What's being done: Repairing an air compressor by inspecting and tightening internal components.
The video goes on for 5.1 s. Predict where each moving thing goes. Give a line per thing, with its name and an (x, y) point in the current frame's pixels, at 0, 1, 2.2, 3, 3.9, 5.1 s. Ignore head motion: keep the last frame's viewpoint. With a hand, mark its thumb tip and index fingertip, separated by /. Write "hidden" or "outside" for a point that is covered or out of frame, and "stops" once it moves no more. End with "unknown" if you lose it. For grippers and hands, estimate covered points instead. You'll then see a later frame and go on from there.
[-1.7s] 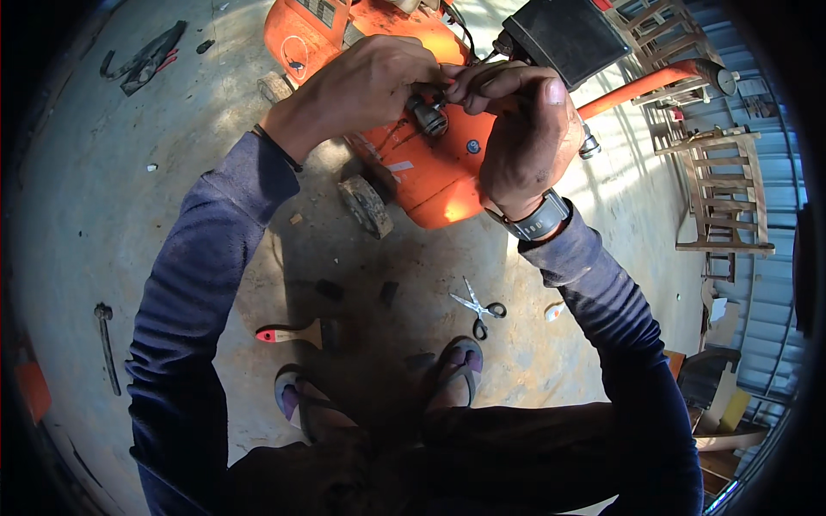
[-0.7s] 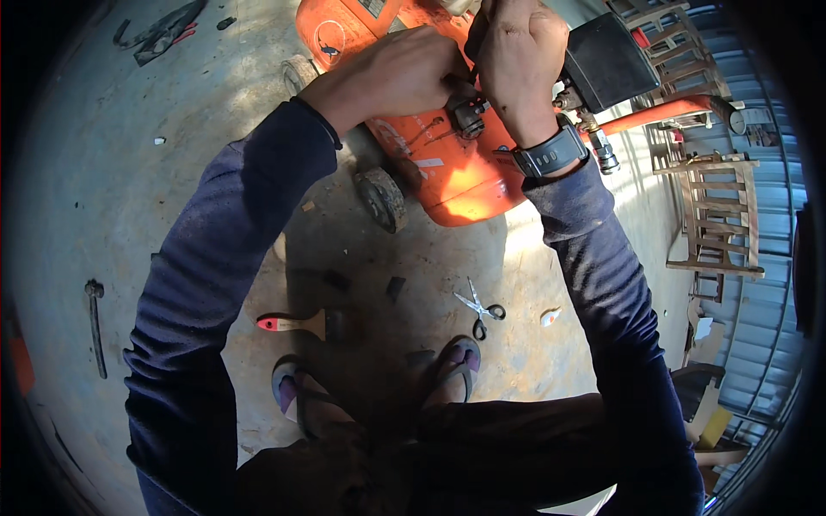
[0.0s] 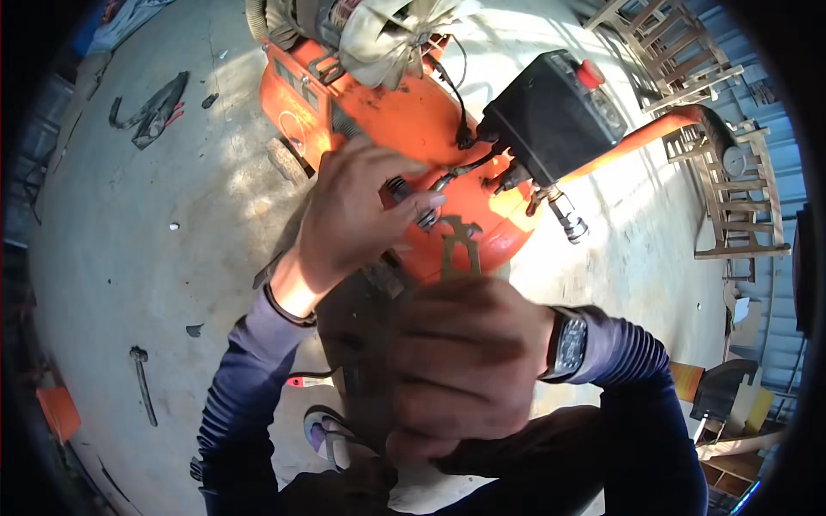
flat metal multi-size wrench: (461, 255) hidden outside outside outside (421, 38)
left hand: (429, 196)/(422, 163) (408, 254)/(407, 246) (673, 171)/(694, 237) (663, 219)/(685, 283) outside (362, 18)/outside
right hand: (419, 412)/(451, 374) (612, 230)/(621, 237) outside outside outside (376, 38)/(379, 37)

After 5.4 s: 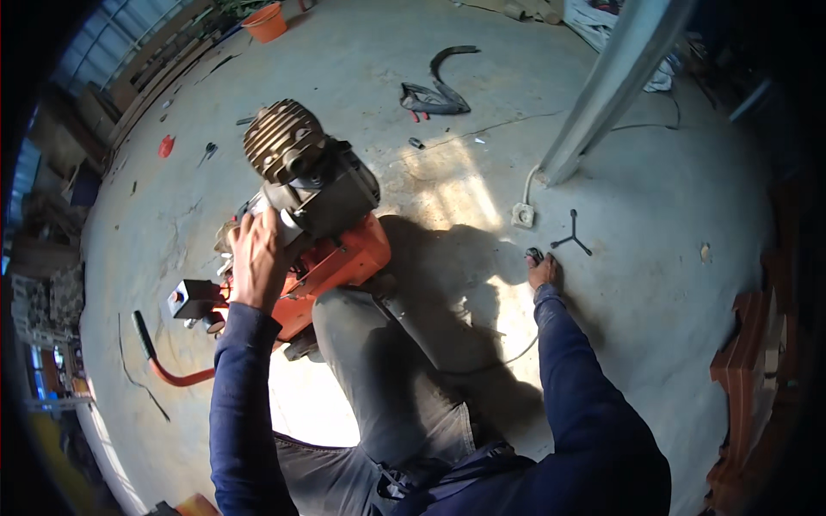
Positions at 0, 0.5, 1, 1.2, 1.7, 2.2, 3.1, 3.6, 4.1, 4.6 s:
black power plug with cord: (534, 255) (540, 220) (527, 216) (524, 216) (531, 216) (528, 217) (521, 221) stops
left hand: (303, 239)/(274, 223) (266, 329)/(206, 283) (241, 434)/(211, 407) (247, 400)/(218, 372) (190, 312)/(174, 290) (186, 291)/(182, 283) (192, 282)/(184, 268) (192, 283)/(184, 270) (208, 278)/(201, 268) (248, 264)/(249, 257)
right hand: (528, 258)/(547, 256) (533, 216)/(540, 224) (525, 214)/(532, 222) (523, 213)/(533, 221) (527, 212)/(536, 218) (495, 212)/(504, 215) (338, 399)/(341, 395) (339, 408)/(343, 403) stops

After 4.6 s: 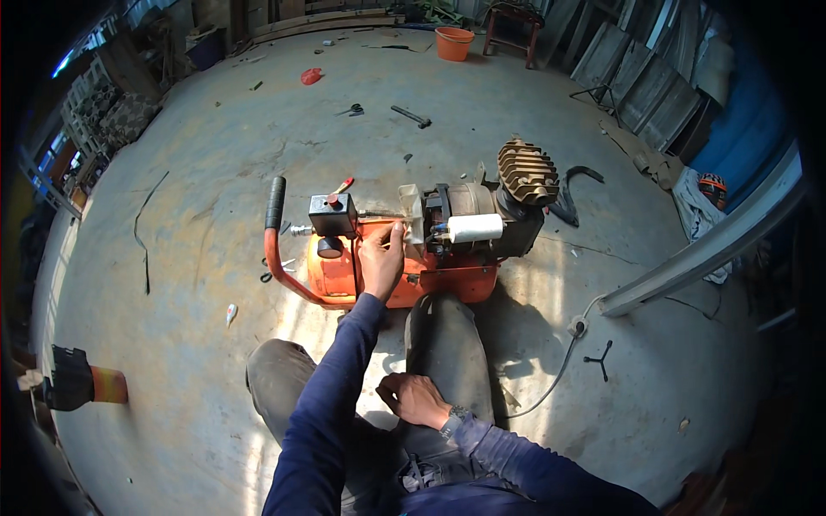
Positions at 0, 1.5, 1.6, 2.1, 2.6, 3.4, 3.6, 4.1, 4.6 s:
left hand: (401, 226)/(397, 222) (393, 147)/(381, 131) (425, 98)/(416, 73) (409, 218)/(405, 197) (403, 214)/(399, 194) (326, 212)/(325, 189) (279, 223)/(268, 206) (265, 223)/(257, 219) (262, 242)/(248, 227)
right hand: (382, 391)/(387, 391) (379, 389)/(384, 390) (378, 388)/(383, 390) (376, 390)/(381, 391) (377, 391)/(384, 391) (377, 390)/(384, 392) (377, 393)/(387, 396) (377, 393)/(386, 395) (542, 218)/(563, 224)

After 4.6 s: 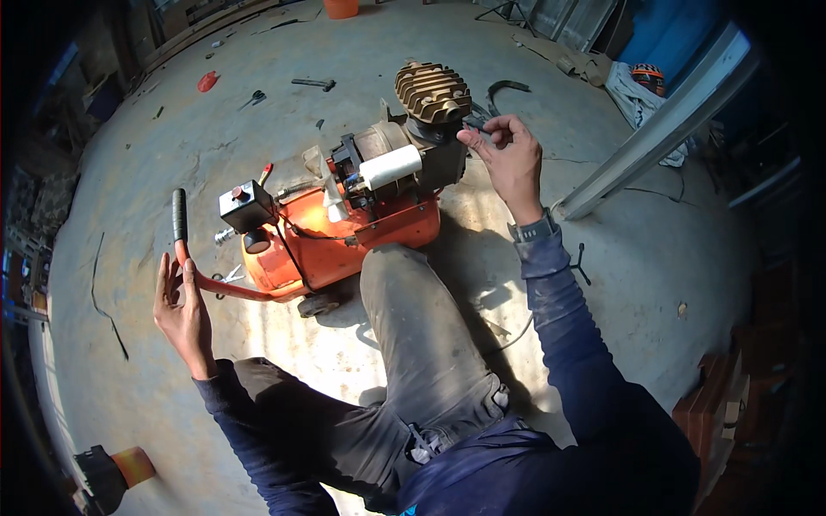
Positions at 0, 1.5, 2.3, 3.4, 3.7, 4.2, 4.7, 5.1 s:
left hand: (186, 265)/(171, 255) (201, 316)/(193, 308) (200, 318)/(193, 310) (200, 319)/(195, 313) (204, 312)/(198, 306) stops
right hand: (462, 135)/(489, 135) (461, 113)/(491, 107) (433, 77)/(438, 40) (433, 94)/(432, 63) (477, 78)/(475, 51) (418, 78)/(422, 48) (409, 67)/(433, 39) (409, 98)/(441, 49)

